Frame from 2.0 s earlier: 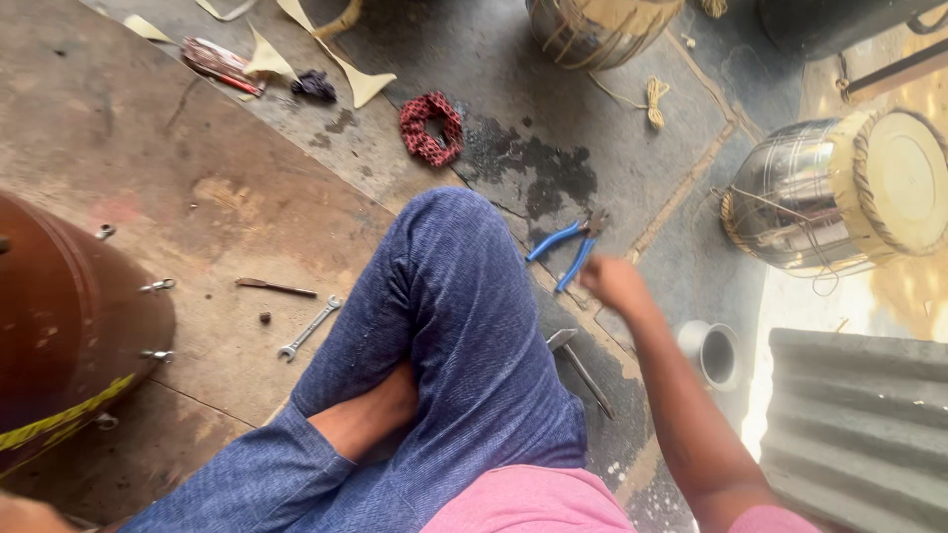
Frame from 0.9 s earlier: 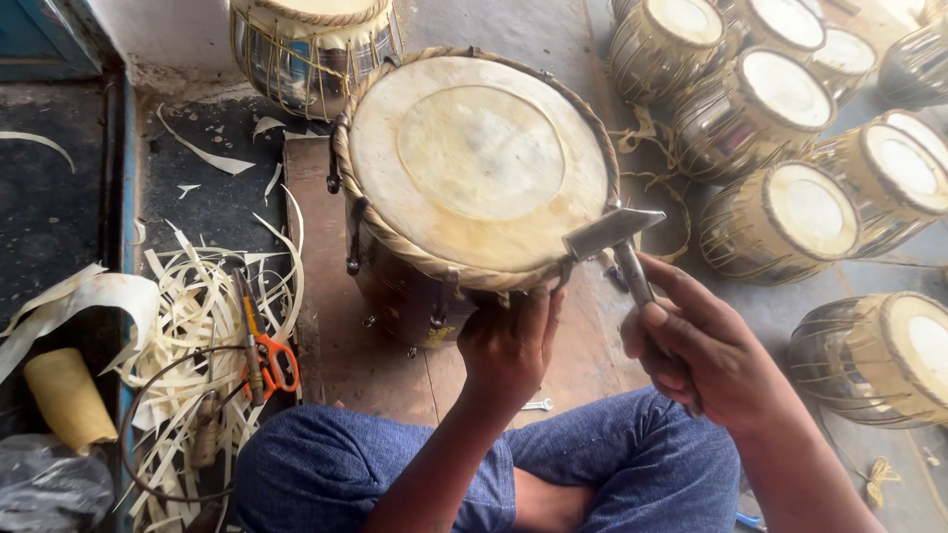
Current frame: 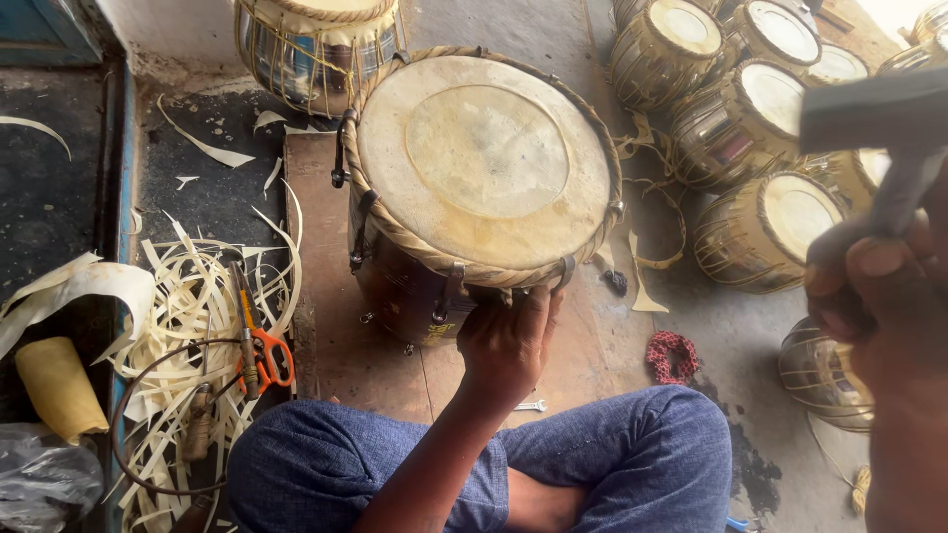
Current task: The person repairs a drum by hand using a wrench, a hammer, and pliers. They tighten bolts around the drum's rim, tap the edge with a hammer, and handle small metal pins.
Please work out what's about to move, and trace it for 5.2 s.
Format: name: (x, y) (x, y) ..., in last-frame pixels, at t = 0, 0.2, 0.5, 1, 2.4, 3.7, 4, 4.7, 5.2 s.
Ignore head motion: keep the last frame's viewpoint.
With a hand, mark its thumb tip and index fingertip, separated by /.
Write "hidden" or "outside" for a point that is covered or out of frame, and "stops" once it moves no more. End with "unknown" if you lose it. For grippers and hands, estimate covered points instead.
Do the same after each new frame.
small steel hammer: (893, 200) (658, 260) (647, 265) (563, 313) (552, 319) stops
brown bolt-tuned drum with hide head: (474, 192) (470, 192) (475, 192) (478, 165) (601, 161) (601, 158) (604, 156) (600, 155) (595, 156)
small dark metal nut: (507, 353) (507, 353) (507, 353) (507, 353) (564, 342) (525, 284) (530, 283) stops
left hand: (558, 297)/(545, 278) (555, 295)/(540, 283) (554, 295)/(542, 281) (542, 281)/(527, 273) (584, 253)/(593, 223) (586, 257)/(589, 225) (586, 259)/(590, 229) (581, 257)/(585, 231) (577, 258)/(581, 232)
right hand: (762, 296)/(768, 234) (719, 315)/(706, 254) (682, 330)/(662, 277) (558, 317)/(561, 312) (603, 352)/(586, 329) (536, 298)/(558, 273) (537, 299)/(568, 270) (540, 298)/(579, 271) (539, 303)/(589, 261)

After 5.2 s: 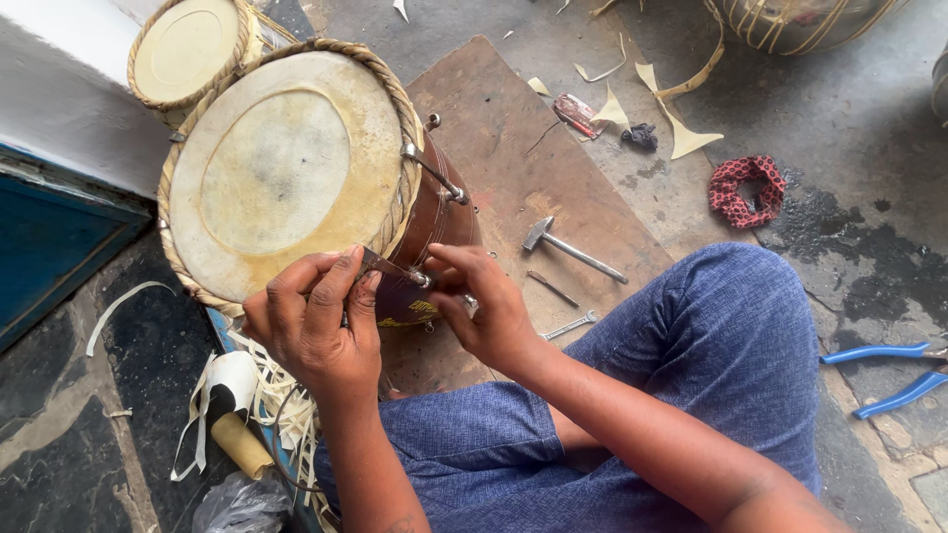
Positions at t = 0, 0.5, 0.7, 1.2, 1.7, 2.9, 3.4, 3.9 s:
brown bolt-tuned drum with hide head: (318, 188) (308, 192) (305, 194) (308, 193) (310, 196) (284, 216) (258, 228) (254, 249)
left hand: (382, 271)/(362, 253) (382, 275)/(362, 255) (381, 272)/(361, 254) (380, 272)/(361, 255) (378, 272)/(360, 254) (373, 269)/(353, 254) (361, 269)/(348, 250) (364, 286)/(343, 267)
right hand: (434, 300)/(436, 246) (426, 304)/(440, 262) (425, 299)/(440, 262) (430, 303)/(447, 286) (428, 299)/(438, 275) (506, 301)/(513, 299) (554, 328)/(551, 320) (546, 326)/(539, 317)

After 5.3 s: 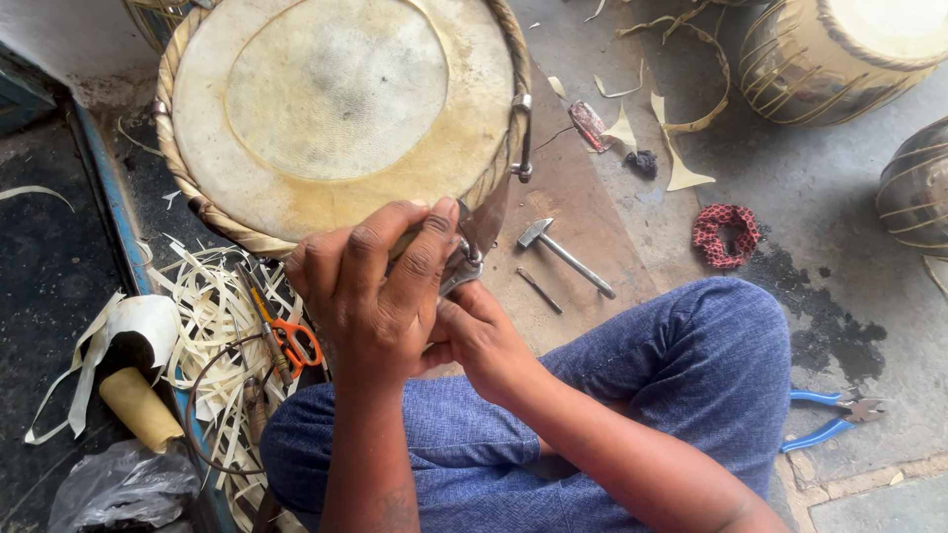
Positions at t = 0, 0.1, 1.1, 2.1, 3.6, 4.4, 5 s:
silver open-ended wrench: (449, 289) (461, 319) (452, 362) (504, 347) (492, 357) (476, 312) (478, 372)
brown bolt-tuned drum with hide head: (351, 130) (353, 118) (358, 146) (342, 135) (355, 131) (378, 128) (377, 155)
left hand: (452, 233)/(450, 206) (452, 229)/(452, 203) (463, 251)/(431, 221) (459, 251)/(422, 231) (456, 258)/(419, 235) (462, 259)/(428, 231) (458, 274)/(421, 250)
right hand: (439, 300)/(424, 296) (464, 302)/(448, 310) (444, 362)/(439, 353) (500, 345)/(492, 364) (484, 354)/(482, 378) (472, 306)/(462, 334) (469, 379)/(453, 366)

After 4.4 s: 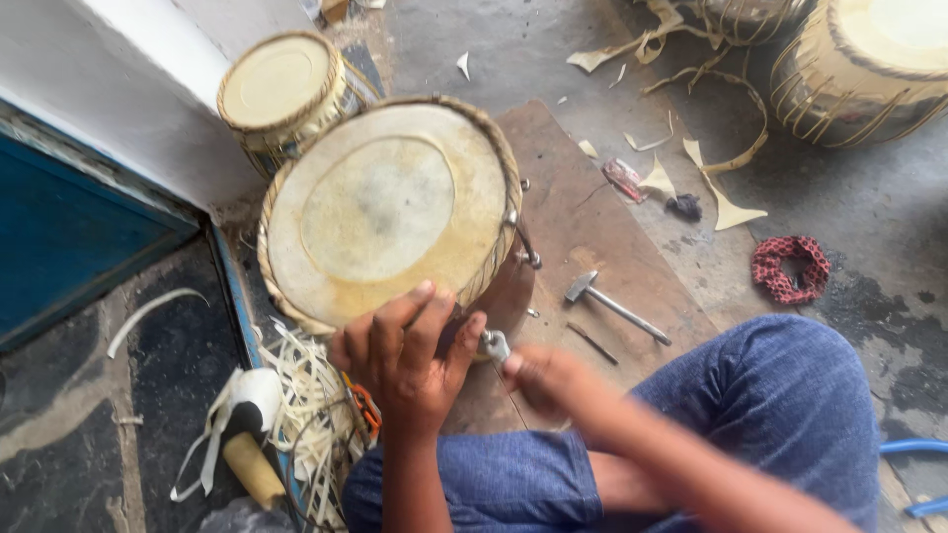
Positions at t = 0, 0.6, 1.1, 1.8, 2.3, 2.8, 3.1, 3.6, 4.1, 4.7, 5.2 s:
silver open-ended wrench: (511, 363) (518, 413) (488, 407) (483, 395) (548, 368) (502, 431) (476, 388) (538, 386) (525, 421) (511, 461) (404, 401)
brown bolt-tuned drum with hide head: (403, 234) (404, 252) (402, 248) (399, 227) (400, 242) (383, 276) (384, 271) (381, 271) (386, 281) (382, 278) (396, 288)
left hand: (480, 317)/(448, 300) (477, 329)/(445, 314) (477, 329)/(443, 313) (475, 317)/(444, 304) (475, 326)/(445, 311) (474, 343)/(443, 328) (479, 342)/(446, 323) (478, 342)/(447, 328) (483, 349)/(450, 329) (373, 366)/(357, 341) (389, 381)/(378, 345)
right hand: (508, 358)/(505, 385) (512, 422)/(500, 414) (473, 362)/(457, 368) (481, 381)/(463, 389) (549, 363)/(555, 389) (495, 429)/(493, 424) (464, 392)/(455, 388) (536, 390)/(533, 408) (458, 390)/(439, 390) (499, 457)/(497, 471) (381, 418)/(375, 426)

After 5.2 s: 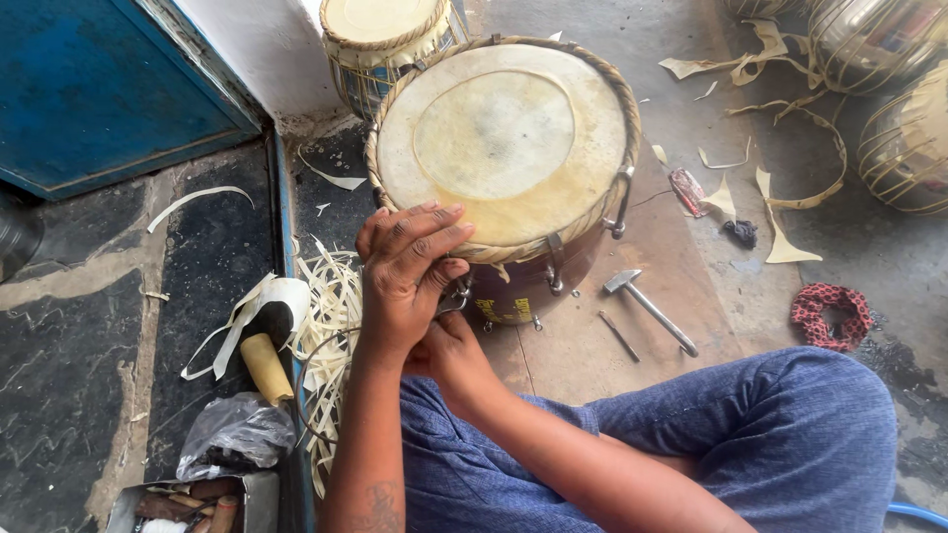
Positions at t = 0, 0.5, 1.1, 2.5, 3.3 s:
silver open-ended wrench: (444, 311) (449, 346) (518, 335) (534, 368) (567, 330)
left hand: (469, 264)/(468, 228) (471, 263)/(472, 227) (560, 259)/(541, 225) (460, 257)/(456, 234) (541, 267)/(523, 245)
right hand: (420, 319)/(411, 325) (451, 328)/(437, 339) (515, 335)/(502, 336) (529, 369)/(523, 376) (569, 333)/(564, 352)

